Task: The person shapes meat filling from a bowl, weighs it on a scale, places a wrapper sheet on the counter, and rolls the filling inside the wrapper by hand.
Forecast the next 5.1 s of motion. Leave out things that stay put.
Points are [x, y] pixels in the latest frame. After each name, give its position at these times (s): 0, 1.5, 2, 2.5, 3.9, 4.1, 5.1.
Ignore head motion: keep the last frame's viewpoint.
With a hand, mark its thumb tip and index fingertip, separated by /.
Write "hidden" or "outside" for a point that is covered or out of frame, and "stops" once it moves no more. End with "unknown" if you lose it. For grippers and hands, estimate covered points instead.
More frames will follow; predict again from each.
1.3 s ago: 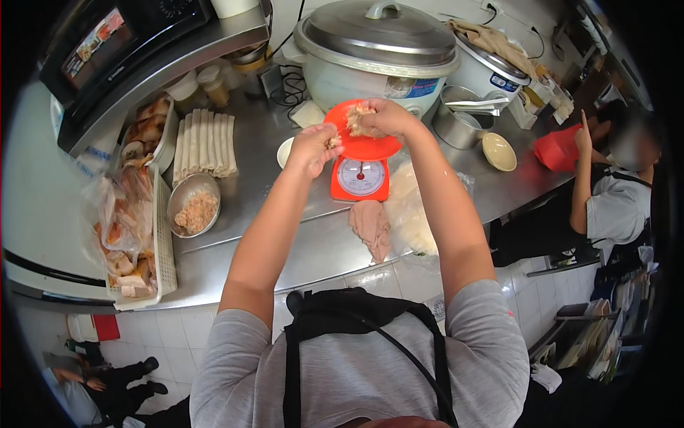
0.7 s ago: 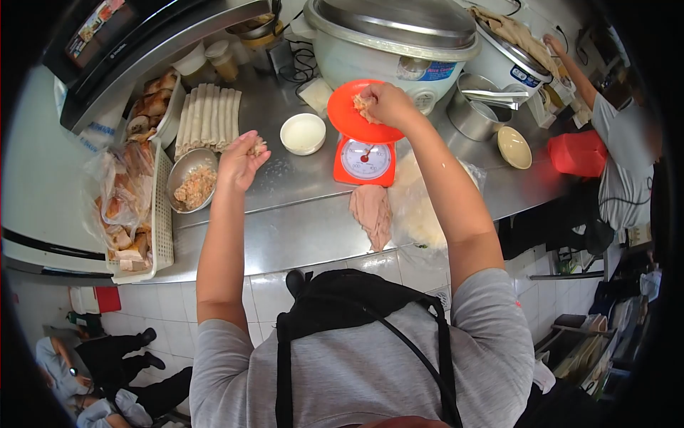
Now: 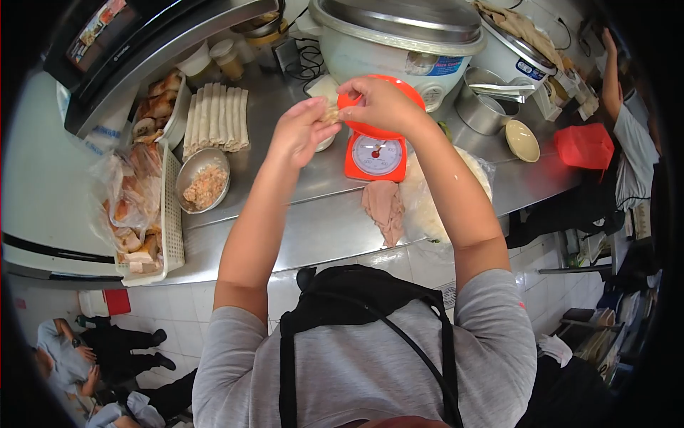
round white wrapper sheet: hidden hidden hidden hidden [453, 181] [454, 179] [291, 215]
left hand: [320, 101]/[328, 99] [209, 163]/[207, 163] [216, 175]/[206, 172] [406, 235]/[418, 229] [460, 215]/[457, 212] [470, 206]/[465, 203] [238, 233]/[241, 230]
right hand: [345, 110]/[344, 95] [385, 78]/[385, 77] [386, 95]/[381, 89] [449, 93]/[444, 85] [470, 235]/[482, 216] [471, 226]/[484, 211] [292, 260]/[285, 252]

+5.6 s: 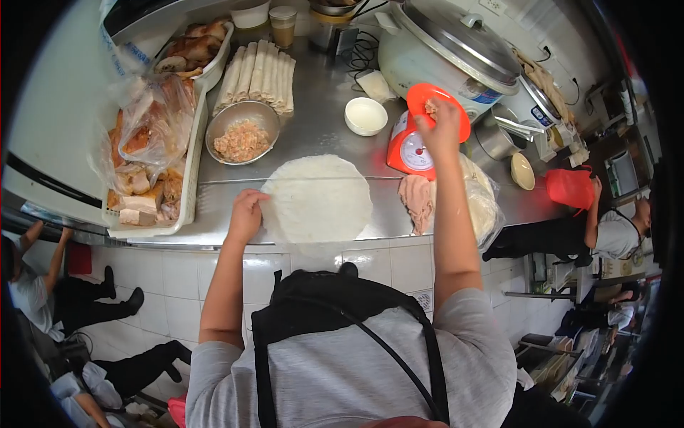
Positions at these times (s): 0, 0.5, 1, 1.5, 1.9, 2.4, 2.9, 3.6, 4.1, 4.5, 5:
portion of minced meat filling: [433, 108] [446, 105] [300, 202] [310, 207] [316, 206] [320, 198] [313, 201] [322, 207] stops
left hand: [257, 205]/[265, 199] [263, 212]/[254, 210] [261, 203]/[254, 194] [302, 220]/[300, 193] [303, 218]/[302, 201] [311, 215]/[313, 199] [302, 217]/[305, 199] [310, 216]/[313, 195] [320, 212]/[321, 200] [325, 214]/[326, 199] [331, 211]/[332, 197]
right hand: [418, 117]/[432, 97] [448, 95]/[443, 94] [309, 210]/[302, 192] [310, 217]/[309, 193] [309, 219]/[304, 199] [317, 216]/[315, 200] [306, 218]/[304, 199] [321, 214]/[320, 195] [328, 211]/[330, 199] [330, 216]/[330, 200] [336, 214]/[337, 199]

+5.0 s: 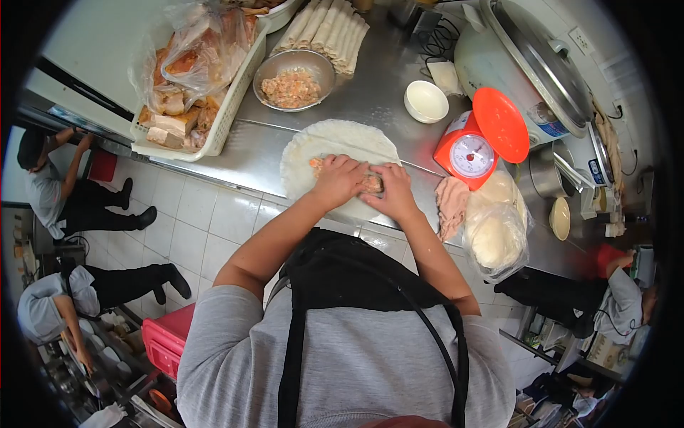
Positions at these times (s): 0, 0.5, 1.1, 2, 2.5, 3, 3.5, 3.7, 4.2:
portion of minced meat filling: [358, 179] [323, 169] [326, 170] [357, 180] [332, 172] [327, 169] [316, 167] [369, 182] [312, 165]
left hand: [361, 185]/[367, 172] [365, 190]/[372, 179] [376, 193]/[379, 180] [335, 183]/[339, 167] [323, 179]/[330, 161] [317, 175]/[323, 159] [306, 175]/[311, 157] [308, 176]/[314, 159] [298, 173]/[304, 155]
right hand: [366, 190]/[371, 175] [370, 195]/[375, 181] [379, 193]/[383, 183] [379, 195]/[382, 178] [333, 182]/[335, 165] [325, 178]/[327, 161] [316, 173]/[318, 162] [318, 177]/[319, 165] [310, 173]/[311, 157]

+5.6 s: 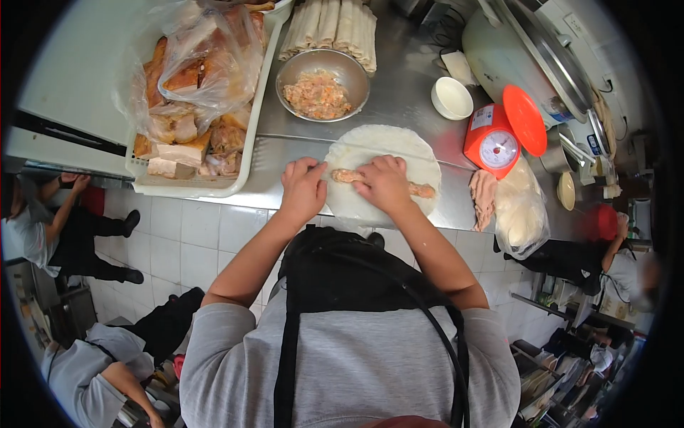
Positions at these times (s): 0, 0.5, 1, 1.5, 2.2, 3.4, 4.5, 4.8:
portion of minced meat filling: [374, 182] [381, 181] [407, 189] hidden hidden hidden hidden hidden
round white wrapper sheet: [382, 172] [381, 176] [388, 170] [390, 156] stops
left hand: [321, 184]/[326, 166] [348, 228]/[362, 210] [374, 187]/[380, 180] [378, 147]/[370, 144] [369, 144]/[360, 140] [381, 129]/[360, 135] [390, 151]/[361, 133] [388, 151]/[359, 132]
right hand: [357, 185]/[360, 172] [421, 198]/[422, 185] [421, 215]/[428, 200] [420, 173]/[425, 162] [376, 186]/[376, 171] [333, 186]/[338, 171] [410, 195]/[413, 182] [423, 196]/[427, 182]

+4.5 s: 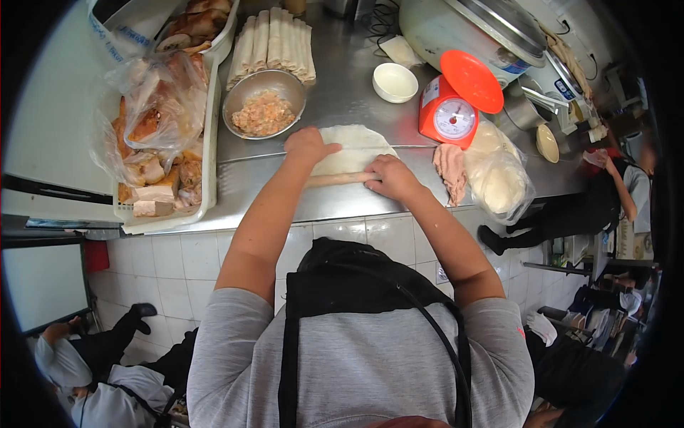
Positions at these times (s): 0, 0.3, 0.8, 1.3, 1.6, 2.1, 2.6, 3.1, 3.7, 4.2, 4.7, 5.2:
left hand: [340, 149]/[312, 139] [339, 149]/[310, 138] [353, 135]/[329, 131] [359, 136]/[340, 130] [358, 126]/[341, 130] [354, 122]/[340, 130] [307, 193]/[308, 178] [299, 190]/[298, 179] [324, 181]/[326, 166] [319, 182]/[318, 168] [300, 169]/[299, 163] [319, 172]/[320, 158]
right hand: [369, 186]/[369, 173] [384, 184]/[384, 170] [385, 181]/[386, 168] [368, 188]/[370, 174] [352, 188]/[356, 174] [335, 193]/[338, 179] [320, 192]/[318, 180] [387, 181]/[389, 172] [387, 168]/[388, 164] [363, 177]/[362, 166] [381, 159]/[382, 148] [341, 172]/[339, 157]

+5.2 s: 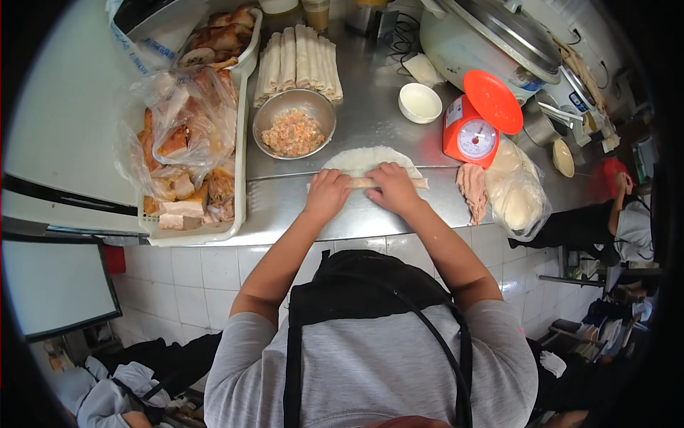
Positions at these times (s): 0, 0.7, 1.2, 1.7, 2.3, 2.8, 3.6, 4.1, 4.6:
left hand: [348, 192]/[349, 179] [336, 184]/[336, 178] [334, 174]/[332, 175] [363, 181]/[362, 168] [373, 180]/[368, 169] [371, 180]/[367, 167] [348, 184]/[339, 170] [330, 188]/[321, 172] [330, 187]/[321, 172]
right hand: [370, 192]/[368, 178] [406, 180]/[405, 175] [388, 183]/[381, 173] [384, 180]/[373, 167] [427, 124]/[420, 110] [427, 160]/[402, 161] [434, 127]/[420, 111] [394, 149]/[367, 153] [396, 137]/[370, 134]

